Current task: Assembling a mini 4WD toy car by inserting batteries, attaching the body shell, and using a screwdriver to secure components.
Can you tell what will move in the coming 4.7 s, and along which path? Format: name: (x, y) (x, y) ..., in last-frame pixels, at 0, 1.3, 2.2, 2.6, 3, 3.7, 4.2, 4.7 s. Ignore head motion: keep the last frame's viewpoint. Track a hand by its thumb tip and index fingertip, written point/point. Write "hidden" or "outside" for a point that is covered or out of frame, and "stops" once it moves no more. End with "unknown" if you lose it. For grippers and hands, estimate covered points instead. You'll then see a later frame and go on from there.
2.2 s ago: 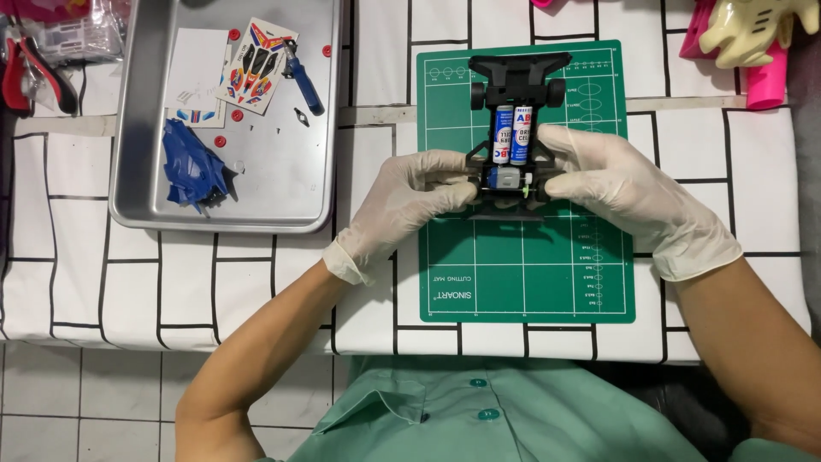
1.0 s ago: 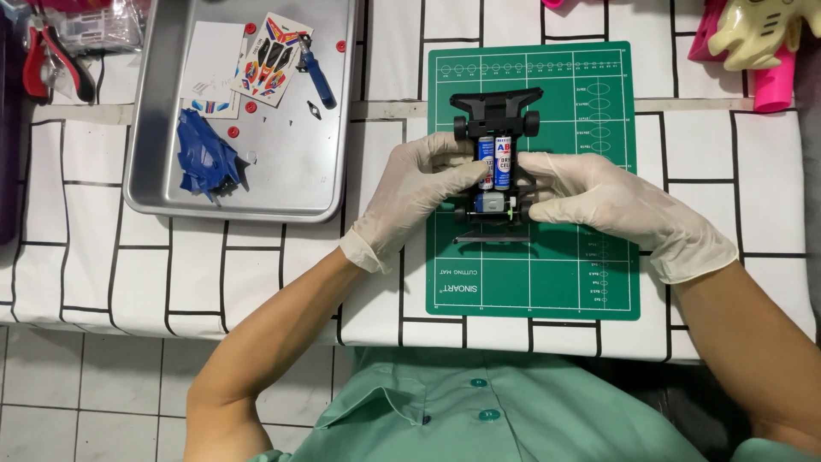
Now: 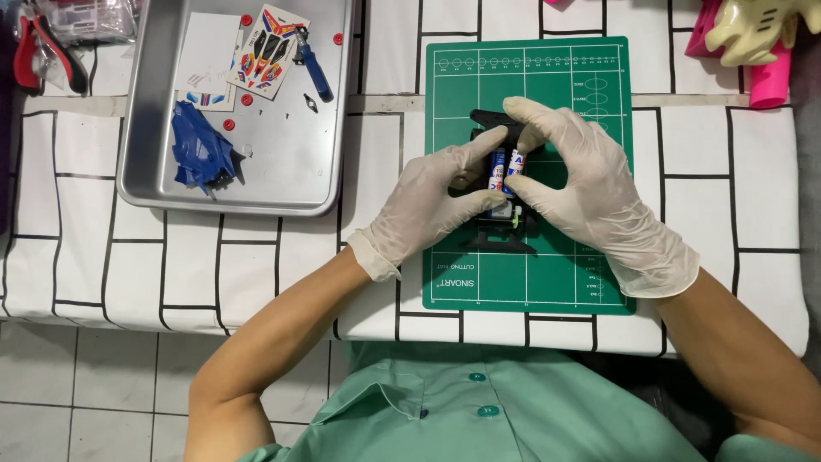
black toy car chassis: (503, 180) (497, 193) (490, 203) (491, 210) (495, 223) stops
pair of blue and white AA batteries: (507, 169) (501, 181) (489, 191) (492, 201) (496, 207) (475, 182) (310, 154) (324, 149)
left hand: (503, 200)/(502, 129) (495, 211)/(503, 168) (466, 183)/(457, 107) (464, 187)/(458, 119) (497, 216)/(499, 138) (491, 183)/(501, 141) (300, 137)/(313, 135) (285, 94)/(282, 79)
right hand: (512, 177)/(510, 105) (506, 175)/(506, 130) (497, 185)/(476, 147) (494, 199)/(475, 162) (499, 197)/(481, 157) (534, 160)/(528, 121) (534, 153)/(523, 126) (539, 153)/(530, 128)

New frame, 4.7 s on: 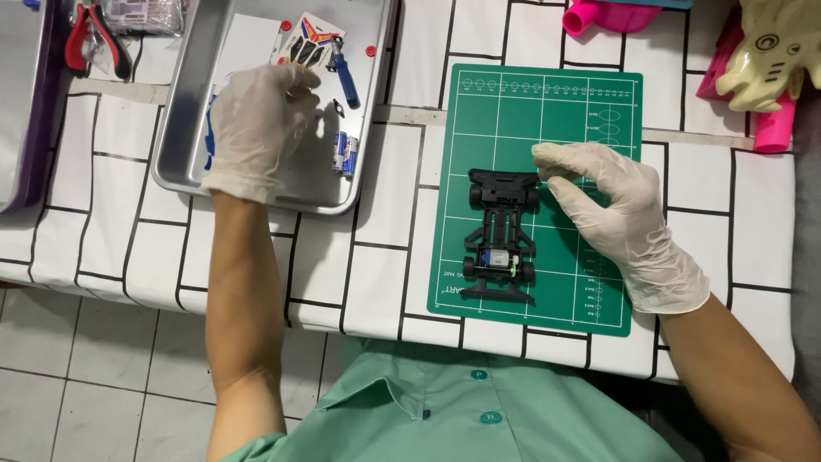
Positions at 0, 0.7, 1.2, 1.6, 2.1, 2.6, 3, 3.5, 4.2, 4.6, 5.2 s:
black toy car chassis: (500, 235) (500, 235) (500, 235) (500, 235) (500, 235) (506, 221) (508, 194) (506, 172) (508, 170) stops
black battery retaining clip: (328, 38) (397, 92) (460, 141) (504, 189) (500, 196) (504, 200) (506, 175) (501, 161) (506, 161) stops
left hand: (315, 99)/(314, 84) (315, 54)/(305, 54) (450, 121)/(456, 112) (494, 174)/(496, 165) (492, 188)/(486, 172) (488, 246)/(508, 159) (489, 213)/(505, 142) (489, 190)/(500, 146) (490, 176)/(493, 159) (490, 175)/(495, 158) (489, 177)/(499, 163)
right hand: (548, 176)/(541, 152) (553, 178)/(545, 157) (525, 195)/(532, 182) (514, 200)/(515, 201) (515, 200)/(508, 202) (526, 198)/(515, 200) (531, 172)/(516, 170) (527, 166)/(509, 162) (527, 166)/(514, 162) (542, 162)/(521, 161) (552, 167)/(518, 163)

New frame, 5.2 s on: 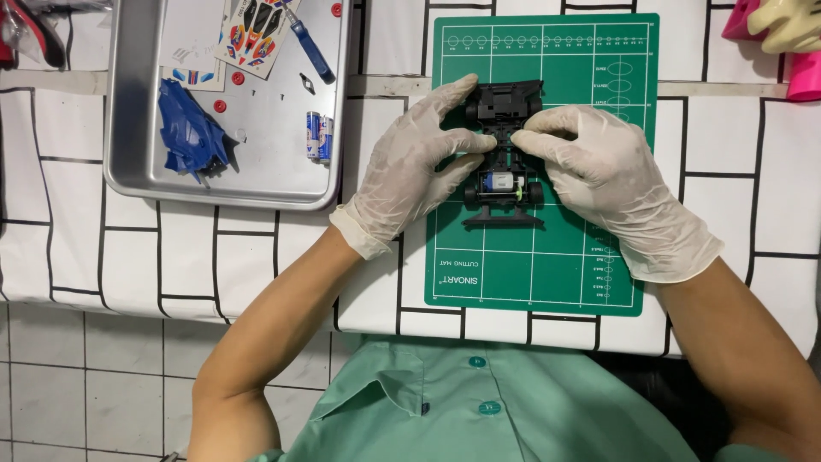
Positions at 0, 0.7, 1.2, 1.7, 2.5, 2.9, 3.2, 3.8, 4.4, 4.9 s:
black toy car chassis: (504, 157) (491, 187) (491, 187) (491, 187) (491, 187) (491, 187) (491, 187) (493, 163) (503, 159) (504, 158)
blue car body shell: (192, 130) (192, 130) (196, 106) (154, 100) (511, 126) (513, 137) (506, 156) (504, 149) (506, 141) (505, 143)
left hand: (483, 156)/(493, 142) (330, 60)/(314, 44) (227, 122)/(192, 92) (126, 100)/(120, 64) (478, 139)/(493, 103) (479, 148)/(490, 113) (487, 190)/(486, 132) (495, 179)/(466, 90) (497, 181)/(479, 90) (503, 199)/(480, 92)
right hand: (554, 140)/(515, 140) (587, 143)/(549, 126) (579, 134)/(550, 126) (578, 128)/(551, 125) (521, 218)/(576, 71) (520, 215)/(556, 80) (522, 224)/(518, 122) (520, 216)/(520, 106) (534, 195)/(513, 123) (533, 200)/(514, 129)

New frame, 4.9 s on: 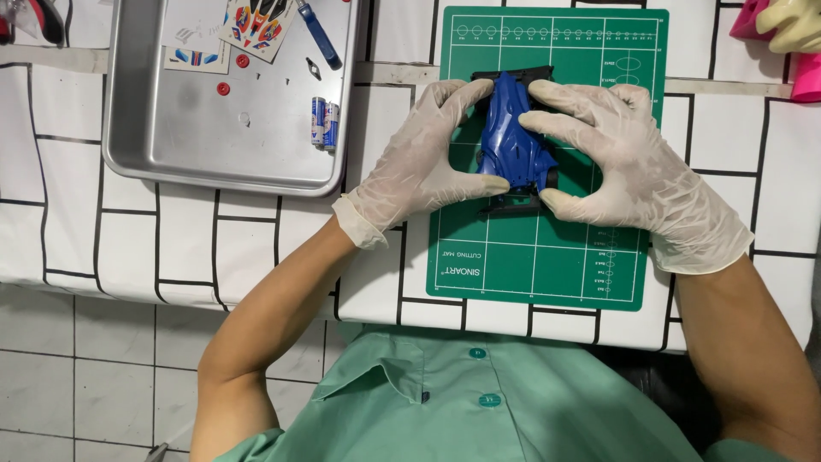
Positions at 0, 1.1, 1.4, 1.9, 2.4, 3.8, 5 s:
small black body lock: (313, 68) (313, 68) (313, 68) (312, 69) (340, 56) (517, 190) hidden
left hand: (509, 190)/(490, 82) (468, 134)/(463, 70) (232, 47)/(233, 40) (309, 77)/(321, 59) (318, 58)/(335, 48) (513, 169)/(515, 113) (505, 199)/(517, 114)
right hand: (539, 192)/(524, 119) (559, 184)/(552, 105) (582, 131)/(585, 85) (579, 127)/(575, 99) (571, 130)/(571, 108) (530, 185)/(521, 190) (525, 180)/(513, 195)

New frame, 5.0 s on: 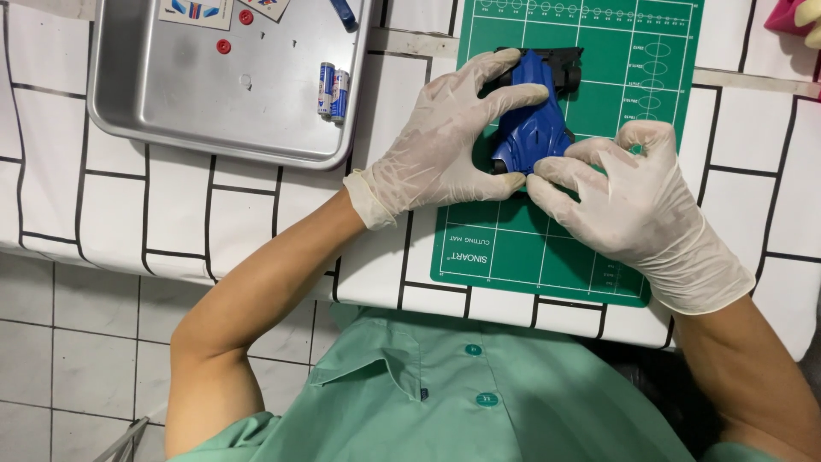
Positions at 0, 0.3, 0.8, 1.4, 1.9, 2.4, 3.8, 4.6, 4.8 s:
small black body lock: hidden hidden hidden hidden (539, 175) (539, 182) (549, 192) stops
left hand: (521, 183)/(543, 92) (532, 183)/(545, 79) (534, 193)/(537, 59) (529, 205)/(544, 53) (531, 195)/(551, 75) (531, 200)/(549, 83) (530, 204)/(547, 69) stops
right hand: (547, 164)/(533, 179) (547, 161)/(533, 174) (550, 162)/(535, 179) (552, 163)/(542, 179) (551, 160)/(541, 174) (541, 174)/(545, 181) (554, 181)/(571, 127) (549, 201)/(572, 139) (554, 202)/(577, 132)

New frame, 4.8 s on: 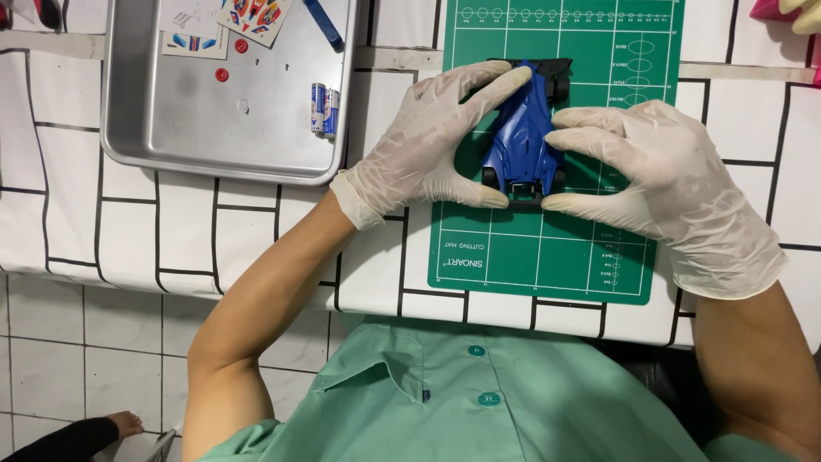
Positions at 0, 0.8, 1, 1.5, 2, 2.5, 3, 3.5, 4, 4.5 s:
small red roller: (222, 74) (222, 74) (222, 74) (222, 74) (222, 74) (222, 74) (222, 74) (222, 74) (224, 72) (346, 104)
left hand: (516, 208)/(521, 72) (509, 206)/(515, 72) (511, 209)/(517, 74) (514, 217)/(516, 83) (513, 220)/(512, 79) (513, 203)/(510, 64) outside (226, 54)/(181, 37) (229, 85)/(221, 64) (352, 116)/(359, 94)
right hand: (539, 204)/(554, 135) (520, 208)/(540, 126) (530, 223)/(540, 135) (530, 216)/(549, 141) (530, 218)/(549, 134) (530, 214)/(556, 128) (574, 140)/(599, 98) (584, 130)/(601, 90) (589, 126)/(607, 87) (591, 124)/(603, 90)

